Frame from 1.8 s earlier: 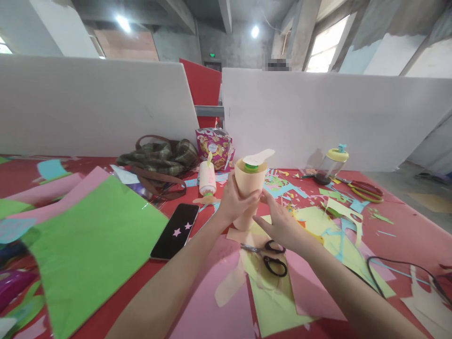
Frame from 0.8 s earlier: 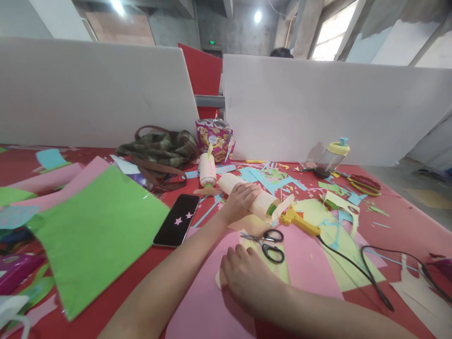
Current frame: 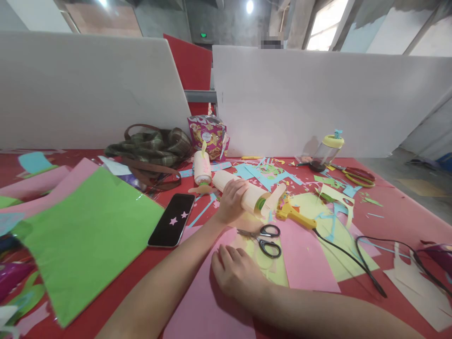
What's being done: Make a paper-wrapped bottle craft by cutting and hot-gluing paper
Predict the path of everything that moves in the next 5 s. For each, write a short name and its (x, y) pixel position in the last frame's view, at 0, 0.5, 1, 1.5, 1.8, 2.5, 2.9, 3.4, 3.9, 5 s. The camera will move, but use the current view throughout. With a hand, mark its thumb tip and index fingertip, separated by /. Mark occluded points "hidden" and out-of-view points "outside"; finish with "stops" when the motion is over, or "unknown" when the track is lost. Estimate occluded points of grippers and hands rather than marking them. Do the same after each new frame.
rounded cream paper strip: (238, 250) (245, 241) (283, 217) (279, 211) (273, 211) (268, 212) (266, 215) (264, 220) (264, 223) (263, 223)
right hand: (224, 267)/(217, 260) (253, 246)/(247, 251) (285, 218)/(279, 217) (284, 222)/(273, 213) (282, 224)/(272, 213) (278, 228)/(267, 217) (271, 230)/(265, 217) (268, 229)/(263, 215) (268, 229)/(261, 215) (262, 232)/(259, 212)

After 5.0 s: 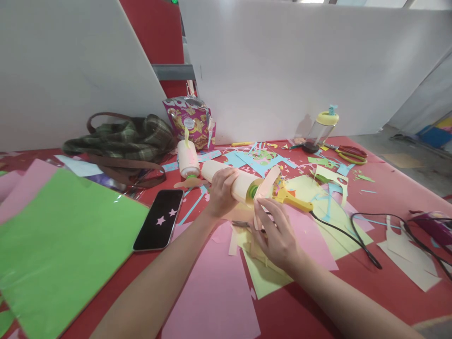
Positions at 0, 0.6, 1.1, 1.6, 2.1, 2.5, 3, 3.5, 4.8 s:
large cream paper-wrapped bottle: (230, 180) (229, 180) (230, 178) (225, 173) (224, 171) (224, 170) (222, 169) (221, 169) (230, 165)
rounded cream paper strip: (258, 215) (256, 216) (247, 213) (228, 209) (223, 207) (221, 202) hidden hidden (225, 202)
left hand: (243, 187)/(240, 177) (243, 186)/(239, 176) (233, 186)/(243, 179) (222, 179)/(235, 174) (240, 194)/(236, 175) (237, 187)/(231, 171) (227, 190)/(234, 197) (227, 199)/(230, 199) (237, 164)/(218, 153)
right hand: (257, 223)/(253, 203) (259, 225)/(255, 205) (251, 249)/(243, 238) (247, 254)/(239, 246) (247, 255)/(238, 249) (247, 253)/(238, 247) (247, 253)/(238, 250) (249, 253)/(240, 253) (246, 261)/(240, 262)

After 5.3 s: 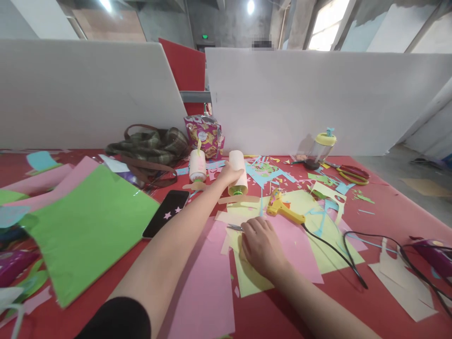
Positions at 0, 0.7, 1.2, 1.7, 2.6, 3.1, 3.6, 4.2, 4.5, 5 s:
black-handled scissors: (239, 228) (239, 228) (248, 237) (249, 243) (259, 254) stops
pink paper sheet: (355, 240) (355, 240) (355, 240) (355, 240) (355, 240) (353, 239) (353, 239) (348, 201) (334, 183) (317, 161)
left hand: (243, 171)/(232, 164) (223, 209)/(225, 211) (223, 218)/(224, 219) (220, 231)/(217, 224) (215, 226)/(210, 220) stops
right hand: (245, 236)/(243, 236) (249, 237)/(250, 238) (259, 231)/(257, 229) (269, 242)/(260, 236) (296, 238)/(289, 230) (338, 217)/(342, 221) (335, 212)/(336, 207) (366, 192)/(358, 189) (364, 170)/(353, 172) (377, 160)/(365, 151)

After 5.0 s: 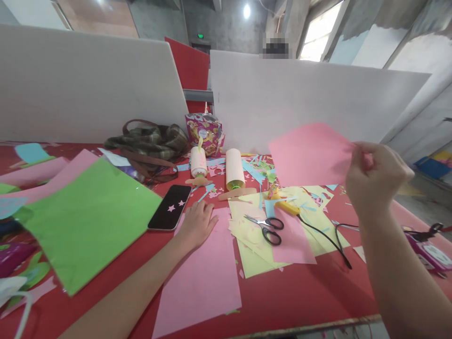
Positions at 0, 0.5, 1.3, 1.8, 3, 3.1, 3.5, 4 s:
black-handled scissors: (266, 227) (266, 227) (264, 225) (249, 235) (225, 243) stops
pink paper sheet: (312, 155) (247, 205) (200, 175) (204, 178) (203, 180) (203, 183) (201, 191) (200, 187)
pale yellow paper scrap with cutouts: (252, 239) (252, 239) (252, 239) (252, 239) (329, 212) (329, 215) stops
small yellow paper rectangle: hidden hidden hidden hidden hidden hidden (259, 233) (272, 209)
left hand: (216, 216)/(213, 211) (215, 209)/(216, 220) (196, 201)/(197, 194) (199, 203)/(196, 202) (196, 205)/(195, 199) (194, 207)/(191, 195) (182, 210)/(181, 190) (188, 209)/(189, 194)
right hand: (360, 153)/(351, 147) (288, 184)/(284, 184) (273, 232)/(268, 231) (263, 244)/(261, 242) (334, 205)/(327, 202) (332, 209)/(322, 202) (260, 234)/(257, 230) (277, 205)/(273, 205)

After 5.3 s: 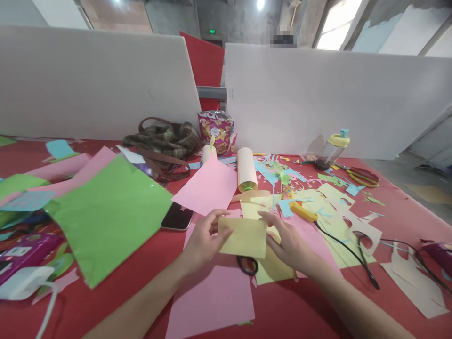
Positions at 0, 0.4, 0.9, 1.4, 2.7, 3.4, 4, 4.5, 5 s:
black-handled scissors: (246, 263) (242, 252) (243, 246) (260, 225) (258, 225) (255, 230) (255, 227) stops
small yellow paper rectangle: (242, 236) (232, 218) (230, 212) (223, 197) (237, 209) (232, 209) stops
left hand: (231, 227)/(229, 214) (219, 217)/(215, 204) (216, 215)/(223, 211) (212, 211)/(212, 200) (229, 228)/(226, 213) (226, 224)/(228, 211) (227, 227)/(230, 213) (224, 222)/(227, 210) (226, 223)/(229, 212)
right hand: (269, 235)/(256, 223) (259, 257)/(245, 246) (258, 254)/(254, 261) (261, 236)/(270, 238) (261, 232)/(262, 239) (257, 236)/(264, 243) (259, 233)/(262, 242) (258, 234)/(266, 242) (259, 233)/(267, 241)

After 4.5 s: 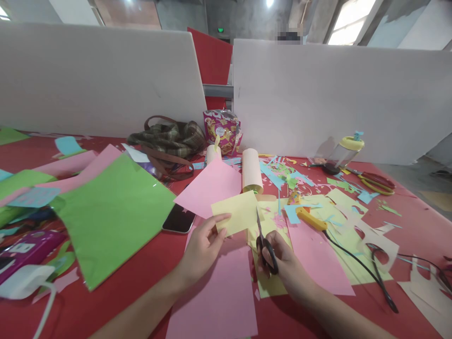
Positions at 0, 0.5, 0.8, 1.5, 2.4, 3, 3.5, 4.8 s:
black-handled scissors: (263, 243) (264, 240) (264, 240) (264, 247) (261, 249) (257, 254) stops
left hand: (228, 229)/(230, 216) (229, 230)/(233, 218) (226, 226)/(229, 217) (253, 229)/(258, 229) (247, 229)/(250, 241) (244, 229)/(246, 239) (244, 230)/(246, 237) (246, 233)/(244, 244)
right hand: (263, 244)/(272, 253) (264, 243)/(272, 252) (264, 243)/(274, 251) (261, 252)/(269, 258) (262, 253)/(268, 258) (256, 258)/(265, 263) stops

